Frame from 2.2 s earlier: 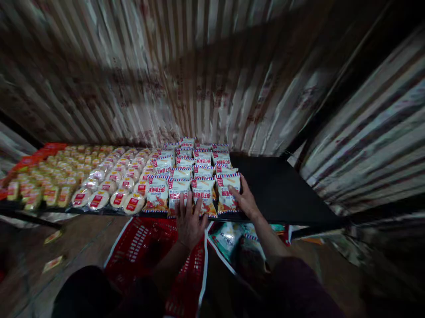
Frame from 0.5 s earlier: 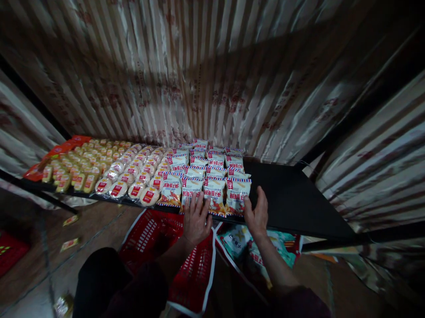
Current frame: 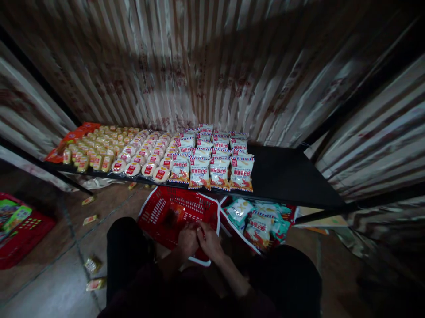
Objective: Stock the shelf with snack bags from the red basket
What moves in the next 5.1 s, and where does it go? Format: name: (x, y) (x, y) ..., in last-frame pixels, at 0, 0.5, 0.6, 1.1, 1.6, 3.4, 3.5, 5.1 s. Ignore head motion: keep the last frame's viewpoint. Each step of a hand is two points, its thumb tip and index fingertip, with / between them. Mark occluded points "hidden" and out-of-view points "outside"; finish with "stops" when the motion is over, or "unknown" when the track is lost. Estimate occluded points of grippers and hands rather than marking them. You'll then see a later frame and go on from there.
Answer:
right hand: (200, 227)/(194, 220) (209, 230)/(202, 221) (210, 231)/(202, 223) (214, 231)/(206, 223) (224, 221)/(220, 209) (263, 216)/(263, 213) (263, 215)/(263, 211) unknown

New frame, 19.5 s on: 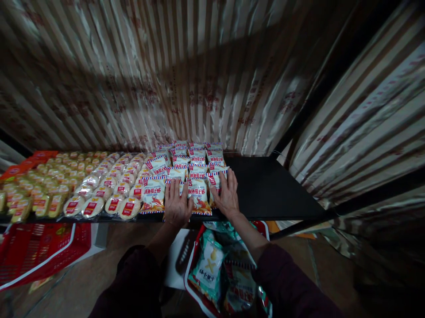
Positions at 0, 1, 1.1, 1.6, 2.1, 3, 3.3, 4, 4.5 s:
white shrimp snack bag with striped edges: (157, 164) (159, 162) (159, 162) (165, 160) stops
left hand: (191, 198)/(188, 183) (158, 165)/(150, 161) (158, 164)/(150, 161) (160, 161)/(153, 153) (161, 160)/(154, 149) (190, 195)/(186, 180) (187, 194)/(185, 180) (165, 199)/(161, 184) (162, 196)/(156, 187)
right hand: (212, 187)/(219, 173) (181, 171)/(180, 161) (178, 170)/(178, 160) (170, 167)/(172, 160) (167, 165)/(168, 158) (226, 174)/(232, 168) (223, 179)/(228, 173) (221, 186)/(227, 174) (215, 190)/(221, 181)

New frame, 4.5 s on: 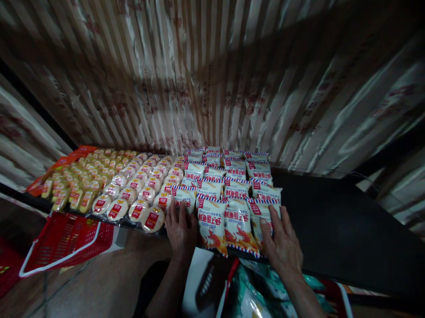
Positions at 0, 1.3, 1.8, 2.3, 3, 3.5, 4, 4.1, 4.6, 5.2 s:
red basket filled with teal snack bags: (279, 296) (279, 296) outside outside outside outside outside outside outside outside
left hand: (189, 213)/(184, 201) outside outside outside (198, 289)/(200, 290) (195, 294)/(199, 291) (201, 289)/(205, 284) (203, 280)/(209, 271) (220, 287)/(217, 253) (222, 287)/(219, 254)
right hand: (264, 220)/(269, 207) (295, 235)/(292, 218) (310, 293)/(300, 284) outside outside (299, 316)/(289, 306) (292, 311)/(288, 309) (295, 308)/(291, 301) (278, 309)/(270, 299) (276, 310)/(272, 295)

